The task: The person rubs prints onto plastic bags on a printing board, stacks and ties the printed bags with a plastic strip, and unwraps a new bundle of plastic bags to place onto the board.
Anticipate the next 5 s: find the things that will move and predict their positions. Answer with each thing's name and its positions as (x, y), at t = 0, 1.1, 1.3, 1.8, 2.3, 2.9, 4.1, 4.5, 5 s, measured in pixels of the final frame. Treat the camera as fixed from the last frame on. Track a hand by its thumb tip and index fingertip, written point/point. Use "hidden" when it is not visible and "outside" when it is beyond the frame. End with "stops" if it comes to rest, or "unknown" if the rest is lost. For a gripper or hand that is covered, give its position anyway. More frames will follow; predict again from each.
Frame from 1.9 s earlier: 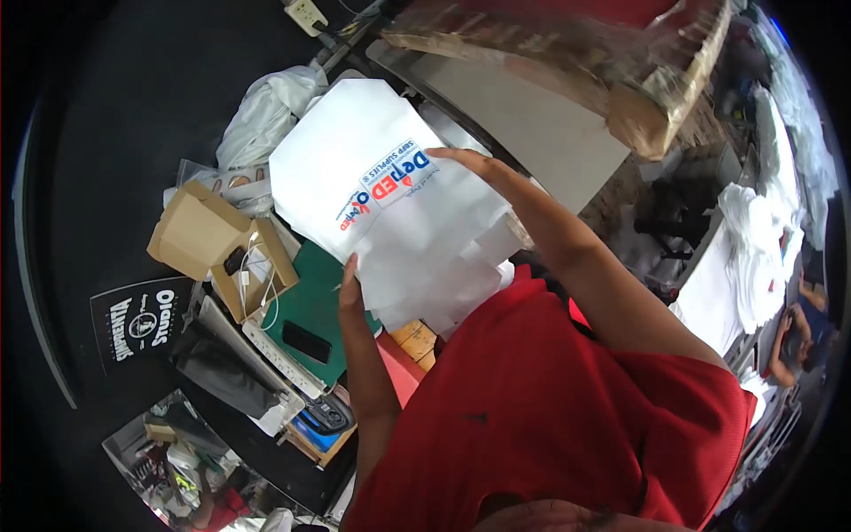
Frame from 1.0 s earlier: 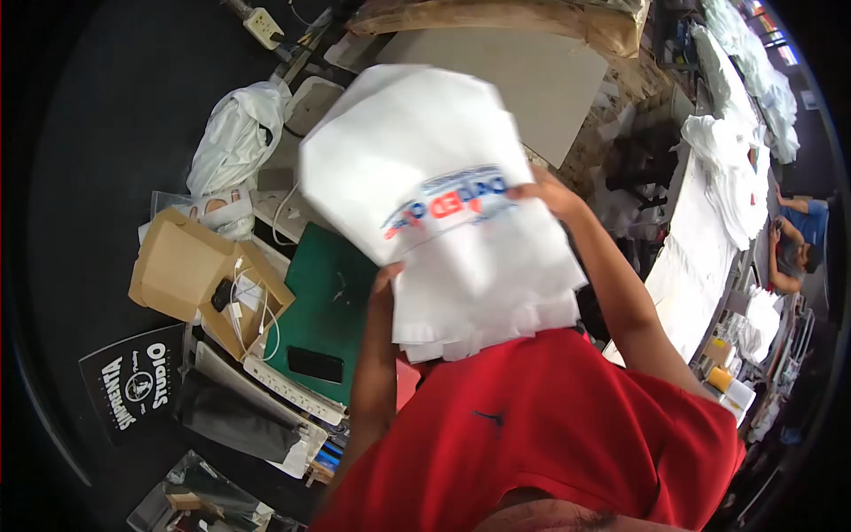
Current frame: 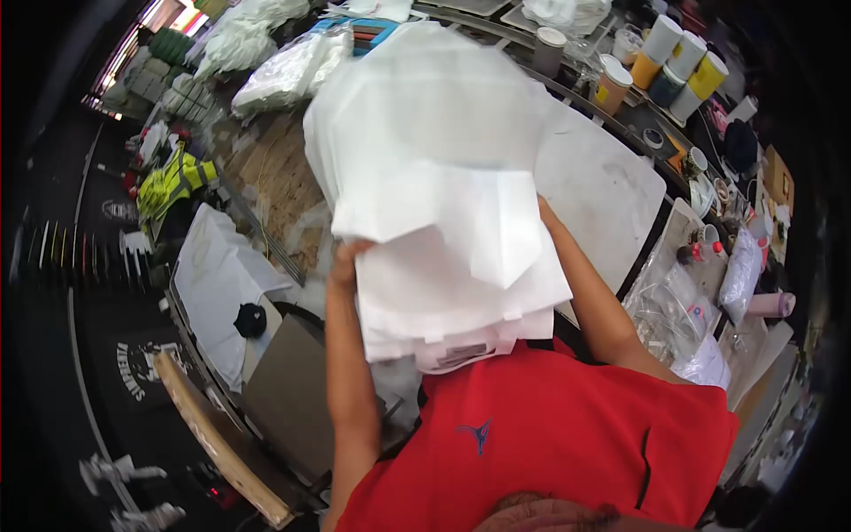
stack of white printed bags: (439, 199) (484, 125) stops
small blue lighter: hidden (399, 78) (399, 78) (399, 78) (387, 67) (641, 259) hidden hidden hidden
left hand: (369, 237)/(382, 226) (439, 103)/(440, 102) (438, 100)/(441, 100) (403, 54)/(396, 52) (390, 61)/(391, 60) (422, 66)/(408, 48) (463, 124)/(465, 104) (408, 53)/(401, 46) (410, 43)/(400, 35)
right hand: (510, 199)/(493, 191) (502, 130)/(493, 129) (506, 126)/(497, 125) (524, 122)/(525, 134) (378, 54)/(389, 47) (638, 245)/(644, 243) (748, 340)/(749, 341) (481, 92)/(489, 69) outside

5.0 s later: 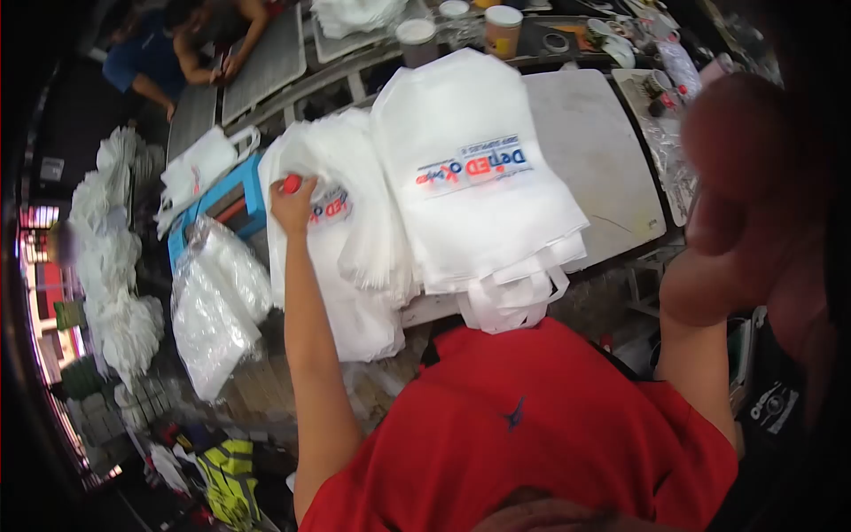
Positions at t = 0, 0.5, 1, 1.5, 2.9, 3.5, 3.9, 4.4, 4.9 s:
thick stack of white printed bags: (339, 226) (339, 226) (339, 226) (339, 226) (329, 236) (333, 240) (261, 289) (431, 266) (612, 144)
clear bottle with red cap: (295, 189) (538, 103) (601, 160) stops
left hand: (314, 174)/(287, 178) (566, 120)/(541, 89) (620, 169)/(604, 140) (627, 142)/(610, 108) (284, 255)/(299, 252) (284, 280)/(298, 272) (204, 366)/(215, 356) unknown

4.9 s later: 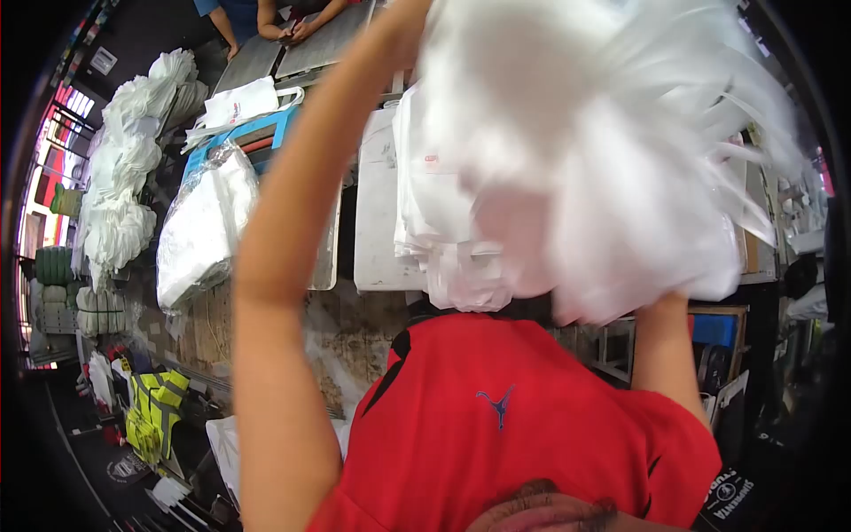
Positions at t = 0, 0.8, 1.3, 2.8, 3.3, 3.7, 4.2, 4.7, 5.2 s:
thick stack of white printed bags: (585, 146) (470, 175) stops
clear bottle with red cap: (584, 190) (584, 190) (586, 190) (478, 154) (478, 150) (514, 106) (480, 140) (427, 146) hidden
left hand: outside (436, 137)/(412, 93) (474, 213)/(472, 171) (487, 257)/(457, 223) (489, 257)/(465, 219) (487, 254)/(471, 210) (415, 318)/(438, 275) (327, 369)/(336, 374) (307, 395)/(315, 396)
right hand: (585, 128)/(559, 134) (578, 151)/(581, 149) (579, 184)/(596, 163) (467, 156)/(458, 117) (472, 153)/(473, 113) (508, 111)/(522, 78) (479, 158)/(480, 110) (393, 120)/(372, 89) (222, 338)/(221, 324)

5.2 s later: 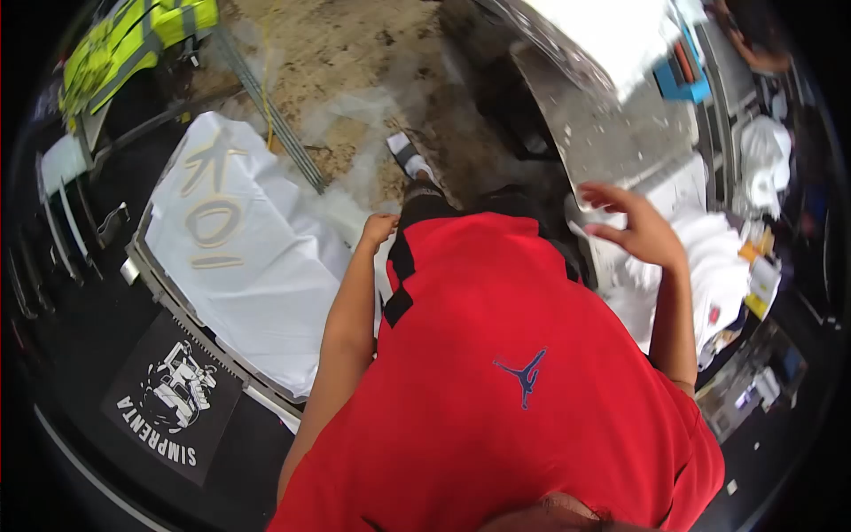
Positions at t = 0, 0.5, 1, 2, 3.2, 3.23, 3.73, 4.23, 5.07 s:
left hand: (400, 212)/(399, 216) (286, 91)/(293, 95) (187, 22)/(193, 24) (109, 19)/(107, 25) unknown
right hand: (593, 226)/(587, 183) (329, 5)/outside unknown

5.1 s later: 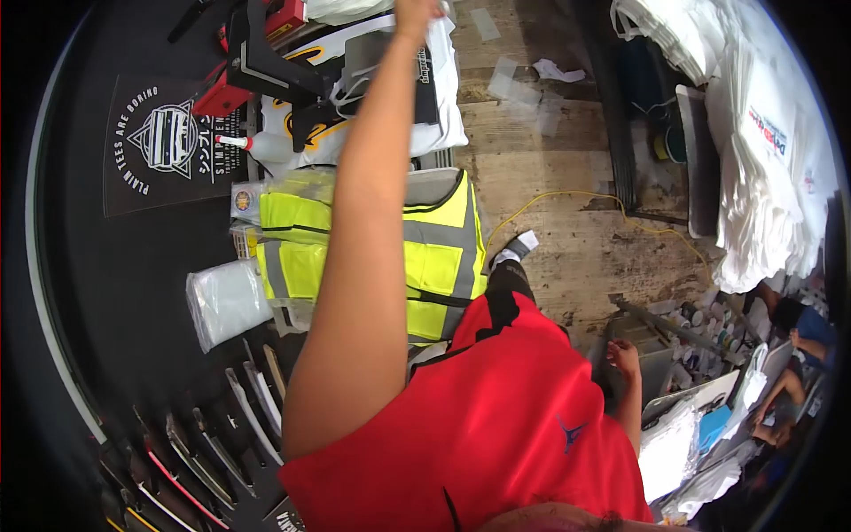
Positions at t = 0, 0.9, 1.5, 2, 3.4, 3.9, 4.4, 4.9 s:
long white plastic strip: (354, 77) (246, 141) (735, 281) (641, 498) outside outside outside outside
left hand: outside/(431, 1) (150, 118)/(169, 136) unknown
right hand: (611, 340)/(611, 338) (611, 329)/(611, 326) (669, 314)/(657, 309) outside outside outside outside outside

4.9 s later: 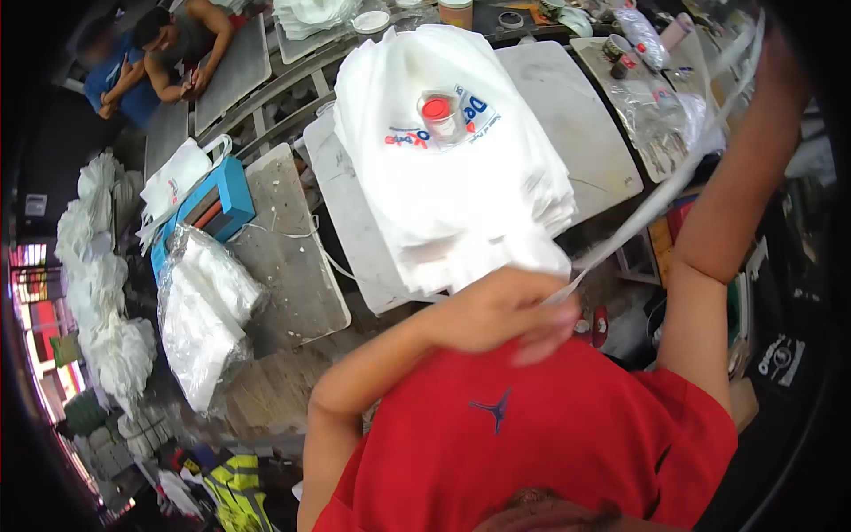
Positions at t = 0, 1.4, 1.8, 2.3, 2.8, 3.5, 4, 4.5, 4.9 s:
long white plastic strip: (638, 219) (498, 344) (427, 304) (442, 286) (434, 366) outside (335, 70) (299, 119) (294, 96)
left hand: (566, 316)/(561, 334) (483, 357)/(488, 368) (428, 317)/(431, 320) (415, 298)/(419, 295) (414, 377)/(419, 379) (246, 33)/(258, 41) (345, 108)/(344, 112) (278, 129)/(284, 121) (267, 109)/(268, 106)

